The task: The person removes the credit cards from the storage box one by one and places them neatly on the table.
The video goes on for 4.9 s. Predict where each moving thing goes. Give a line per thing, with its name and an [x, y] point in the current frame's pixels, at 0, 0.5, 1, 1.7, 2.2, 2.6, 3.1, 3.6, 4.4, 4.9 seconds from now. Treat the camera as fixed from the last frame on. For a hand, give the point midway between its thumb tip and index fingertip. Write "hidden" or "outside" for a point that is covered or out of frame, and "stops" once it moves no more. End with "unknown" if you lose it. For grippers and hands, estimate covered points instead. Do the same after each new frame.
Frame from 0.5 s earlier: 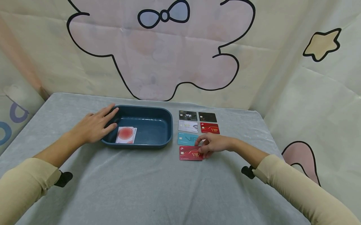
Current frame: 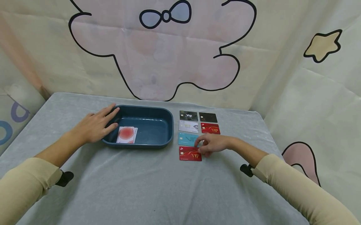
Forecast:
right hand: [199, 151] [196, 131] [174, 113] [146, 119] [136, 125] [131, 127] [127, 129] [127, 130] [129, 124] [130, 124]

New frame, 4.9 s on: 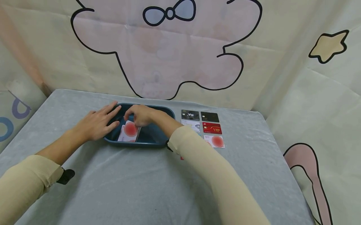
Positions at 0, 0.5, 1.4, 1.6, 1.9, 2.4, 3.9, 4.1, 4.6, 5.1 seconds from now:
white card with red circles: [131, 131] [135, 131] [165, 121] [175, 121] [190, 122] [210, 138] [219, 155] stops
right hand: [132, 123] [139, 124] [176, 117] [186, 118] [202, 119] [220, 135] [227, 153] [227, 152] [216, 130] [190, 108]

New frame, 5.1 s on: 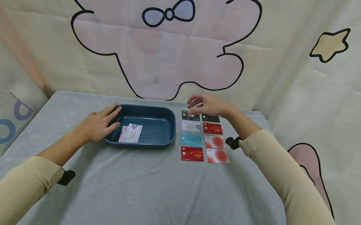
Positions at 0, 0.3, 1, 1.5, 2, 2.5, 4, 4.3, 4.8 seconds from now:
white VIP card with diamond picture: [134, 133] [134, 133] [134, 133] [134, 133] [133, 133] [132, 134] [134, 133] [134, 134] [144, 132]
right hand: [190, 108] [173, 104] [149, 117] [140, 122] [133, 124] [132, 128] [132, 124] [132, 125] [145, 124]

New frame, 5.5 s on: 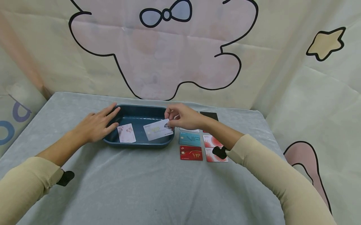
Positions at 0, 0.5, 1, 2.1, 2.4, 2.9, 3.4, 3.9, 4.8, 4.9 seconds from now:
white VIP card with diamond picture: [158, 129] [170, 142] [182, 158] [193, 172] [194, 169] [187, 168] stops
right hand: [168, 123] [182, 136] [192, 153] [203, 168] [203, 167] [204, 165] [190, 138] [160, 119] [137, 123] [135, 124]

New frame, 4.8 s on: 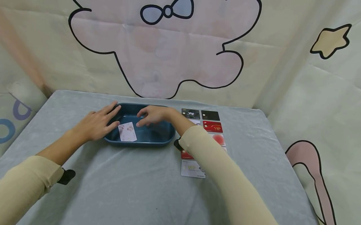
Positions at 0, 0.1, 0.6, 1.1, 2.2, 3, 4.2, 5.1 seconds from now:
pale pink illustrated card: [127, 132] [127, 132] [127, 132] [127, 132] [127, 133] [131, 131] [159, 127] [201, 149]
right hand: [138, 122] [136, 123] [128, 124] [126, 125] [128, 125] [136, 126] [165, 124] [209, 144]

